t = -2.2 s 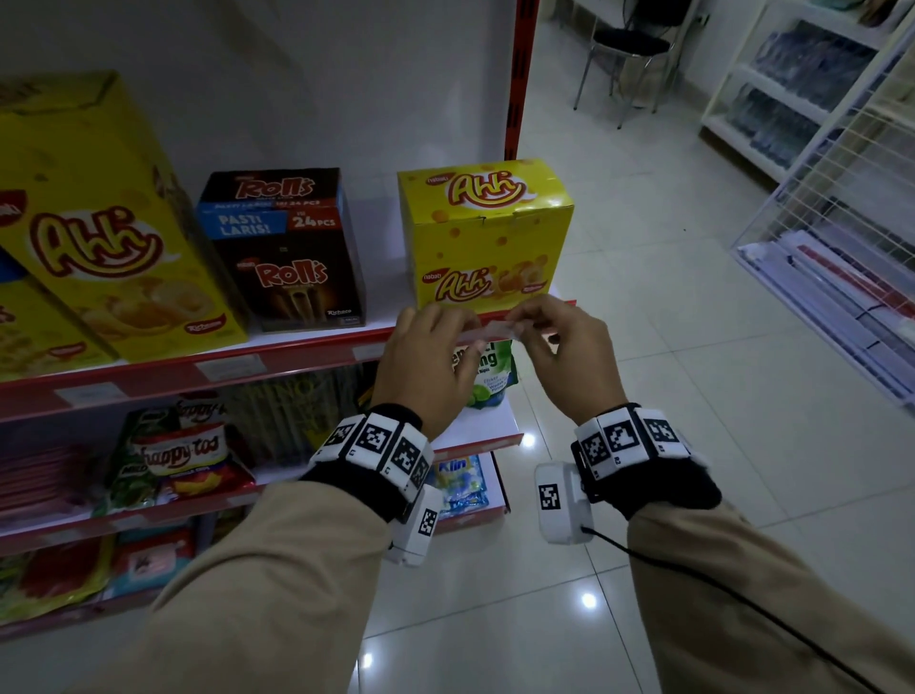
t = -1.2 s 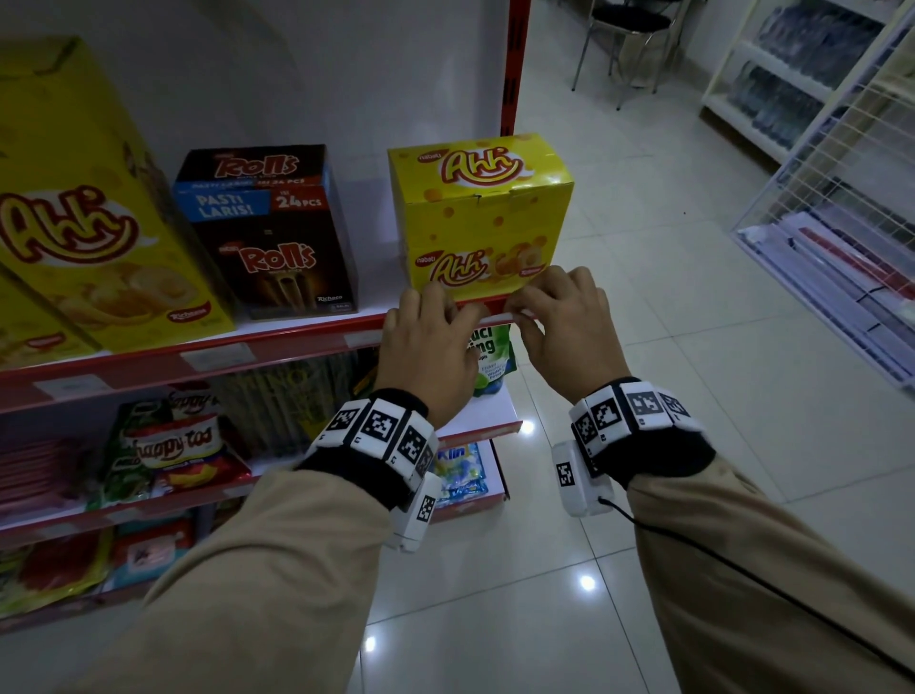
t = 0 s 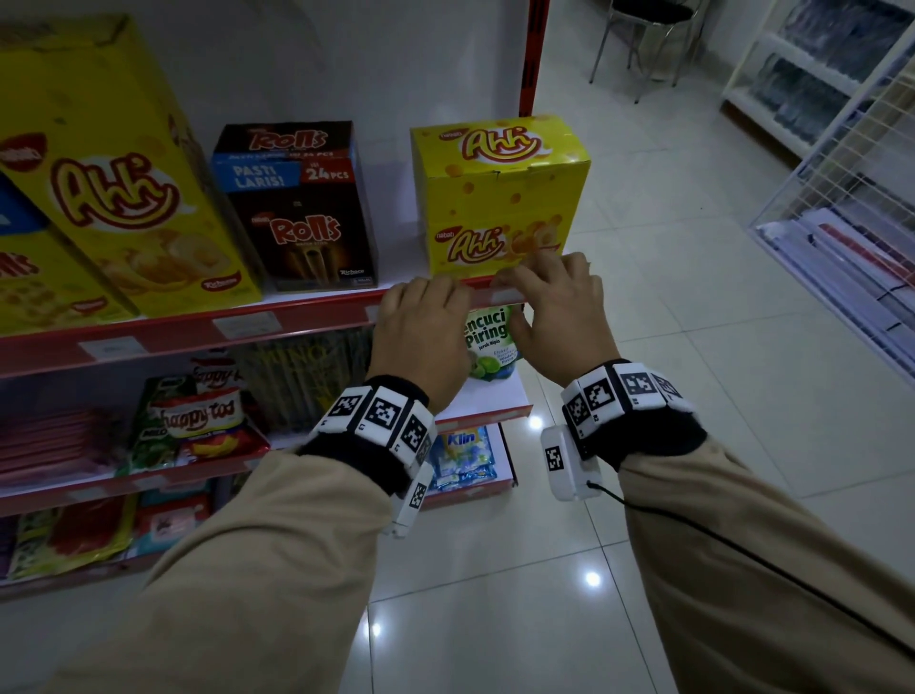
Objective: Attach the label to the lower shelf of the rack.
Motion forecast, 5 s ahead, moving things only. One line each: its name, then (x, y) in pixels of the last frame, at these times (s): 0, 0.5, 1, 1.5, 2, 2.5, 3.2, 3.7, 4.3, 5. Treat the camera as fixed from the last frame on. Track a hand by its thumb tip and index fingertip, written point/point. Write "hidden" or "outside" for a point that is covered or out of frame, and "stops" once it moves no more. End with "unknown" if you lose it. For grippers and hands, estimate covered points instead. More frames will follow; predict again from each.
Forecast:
small white price label: (373, 312) (373, 312) (373, 312) (366, 313) (356, 304) (344, 296) (329, 315) (337, 320) (338, 317) (346, 316)
left hand: (454, 328)/(465, 294) (325, 360)/(343, 309) (337, 358)/(354, 306) (329, 341)/(338, 301) (329, 319)/(329, 299) (303, 336)/(301, 307) (299, 331)/(302, 311) (298, 333)/(300, 315) (292, 341)/(297, 317) (177, 368)/(191, 327)
right hand: (520, 313)/(507, 282) (408, 334)/(398, 299) (405, 331)/(396, 311) (386, 306)/(392, 300) (354, 312)/(355, 292) (357, 289)/(350, 287) (339, 305)/(335, 297) (352, 312)/(361, 308) (364, 317)/(361, 300) (268, 342)/(255, 318)

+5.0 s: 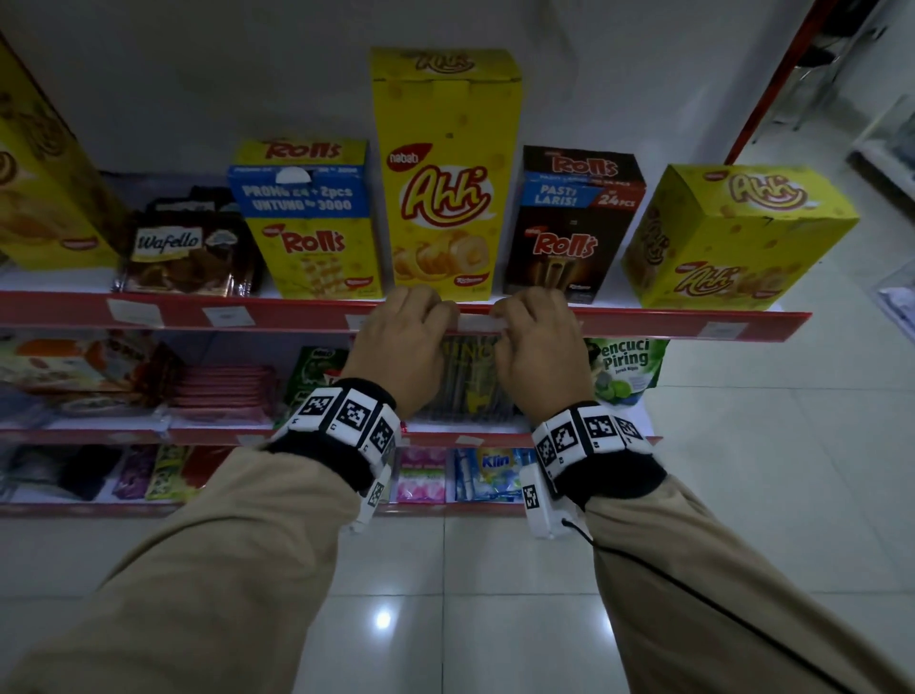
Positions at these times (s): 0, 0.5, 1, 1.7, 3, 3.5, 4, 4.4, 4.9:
small white price label: (479, 323) (479, 323) (466, 327) (460, 294) (451, 320) (451, 325) (452, 324) (462, 322) (462, 322)
left hand: (428, 350)/(442, 315) (436, 358)/(454, 313) (440, 354)/(452, 315) (445, 313)/(437, 317) (429, 324)/(424, 313) (412, 325)/(420, 314) (405, 321)/(421, 311) (383, 340)/(408, 316) (322, 349)/(350, 307)
right hand: (509, 340)/(499, 317) (500, 344)/(497, 323) (495, 329)/(496, 318) (462, 305)/(474, 301) (472, 317)/(465, 306) (475, 329)/(479, 318) (482, 331)/(479, 315) (476, 338)/(465, 315) (406, 340)/(405, 316)

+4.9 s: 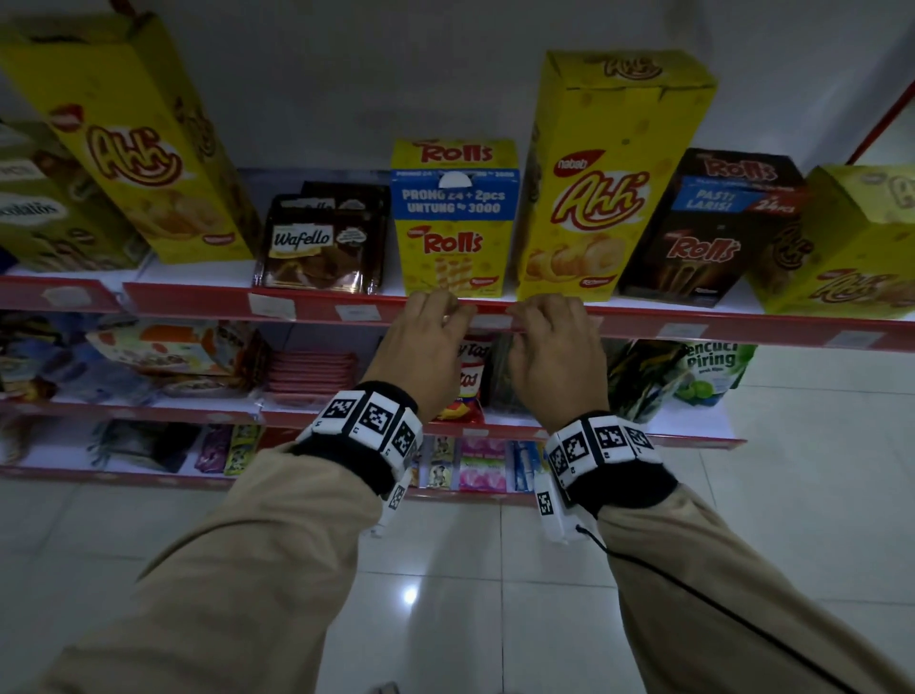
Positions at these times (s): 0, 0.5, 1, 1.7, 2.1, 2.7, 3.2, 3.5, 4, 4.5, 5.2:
small white price label: (492, 322) (492, 322) (466, 299) (439, 297) (433, 303) (435, 317) (439, 320) (440, 319) (433, 315) stops
left hand: (437, 345)/(463, 305) (421, 350)/(448, 310) (429, 324)/(438, 306) (421, 311)/(422, 296) (415, 317)/(421, 289) (418, 327)/(417, 308) (421, 327)/(418, 309) (414, 332)/(417, 310) (389, 342)/(413, 309) (310, 349)/(333, 298) (309, 343)/(325, 307)
right hand: (520, 340)/(517, 316) (476, 332)/(484, 318) (486, 300)/(478, 294) (461, 292)/(452, 286) (457, 297)/(451, 294) (461, 319)/(462, 312) (467, 323)/(468, 316) (475, 328)/(471, 315) (468, 330)/(464, 307) (394, 335)/(391, 301) (356, 340)/(358, 312)

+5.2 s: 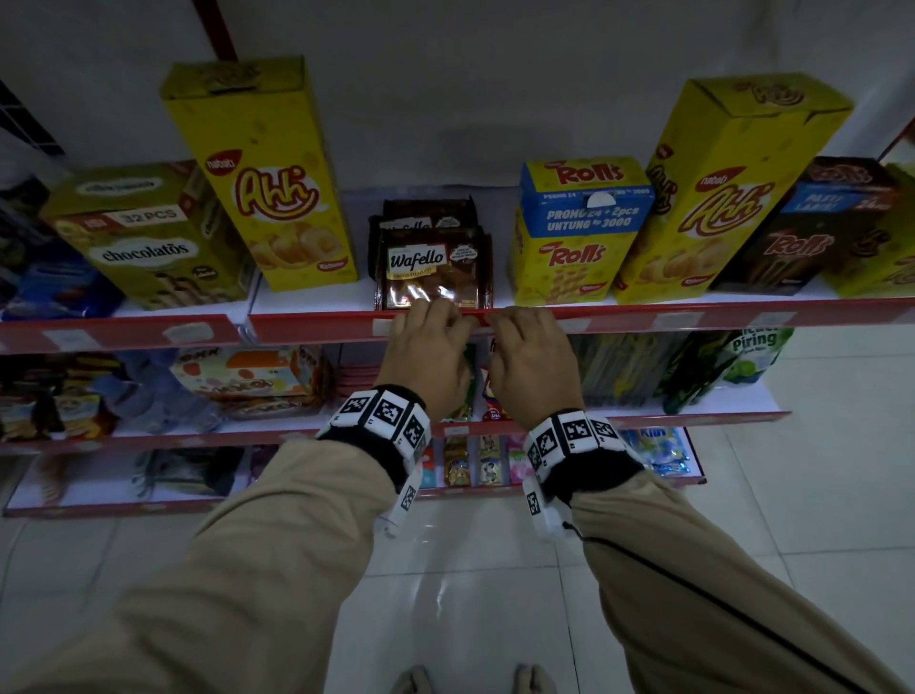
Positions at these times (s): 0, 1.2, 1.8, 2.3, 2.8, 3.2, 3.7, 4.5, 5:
small white price label: (482, 328) (470, 316) (469, 331) (461, 300) (456, 325) (455, 328) (457, 328) hidden hidden
left hand: (459, 361)/(465, 326) (458, 326)/(450, 323) (450, 339)/(448, 326) (436, 330)/(436, 308) (431, 338)/(434, 317) (430, 343)/(430, 320) (427, 348)/(430, 325) (396, 356)/(408, 310) (346, 363)/(364, 325)
right hand: (502, 354)/(498, 327) (471, 334)/(483, 323) (488, 329)/(475, 309) (490, 297)/(482, 293) (481, 330)/(480, 314) (487, 327)/(485, 319) (493, 332)/(484, 319) (444, 341)/(439, 321) (408, 349)/(397, 320)

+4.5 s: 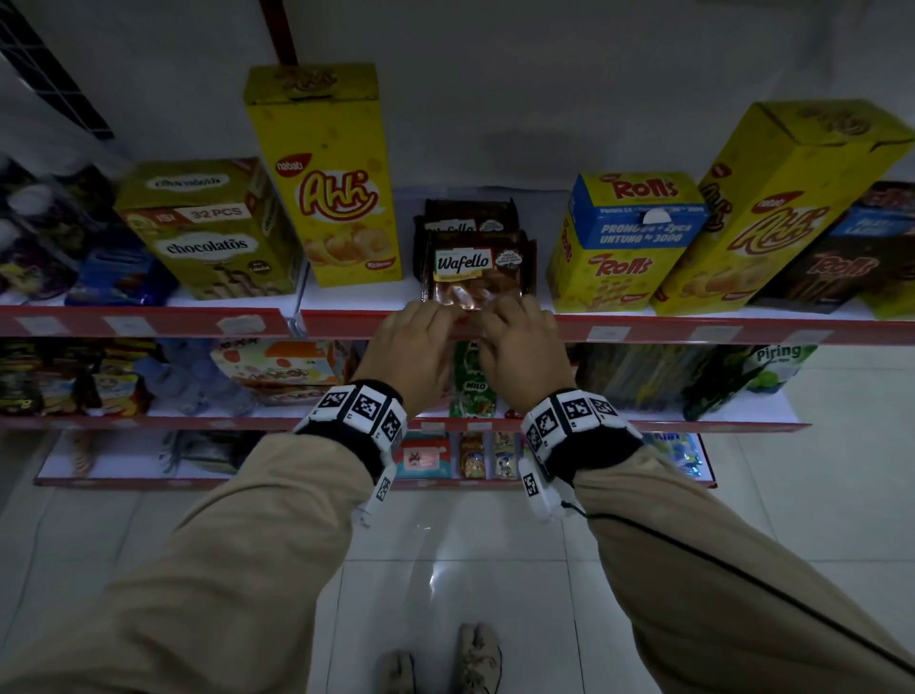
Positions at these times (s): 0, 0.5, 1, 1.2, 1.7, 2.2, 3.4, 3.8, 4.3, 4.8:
small white price label: (426, 330) (426, 330) (426, 330) (422, 328) (411, 300) (411, 317) (362, 326) stops
left hand: (442, 357)/(455, 313) (394, 362)/(411, 326) (397, 357)/(405, 329) (398, 349)/(404, 323) (398, 317)/(397, 322) (397, 322)/(394, 323) (345, 341)/(348, 317) (345, 344)/(349, 319) (339, 343)/(340, 319) (320, 342)/(325, 321)
right hand: (489, 345)/(483, 325) (455, 351)/(443, 322) (443, 345)/(441, 320) (447, 322)/(442, 311) (412, 308)/(423, 315) (424, 307)/(417, 294) (380, 319)/(378, 315) (386, 327)/(386, 322) (389, 330)/(390, 327) (401, 337)/(392, 325)

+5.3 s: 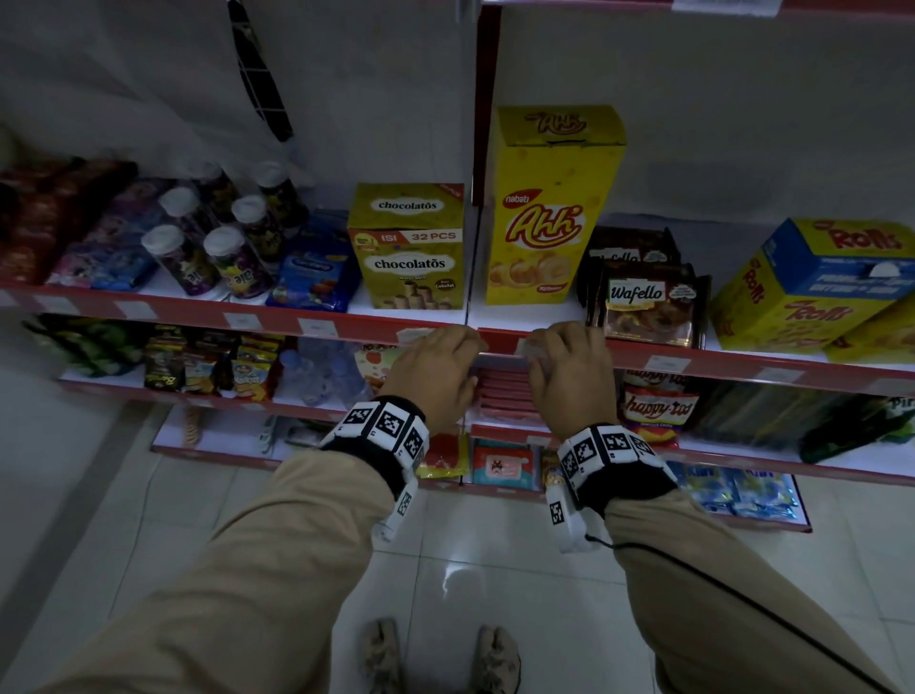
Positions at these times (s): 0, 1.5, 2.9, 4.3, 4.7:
left hand: (469, 376)/(478, 345) (502, 381)/(518, 336) (389, 379)/(405, 328) (362, 375)/(390, 333) (384, 331)/(387, 316)
right hand: (539, 363)/(538, 344) (561, 385)/(562, 350) (428, 391)/(469, 335) (414, 364)/(425, 341) (411, 316)/(420, 314)

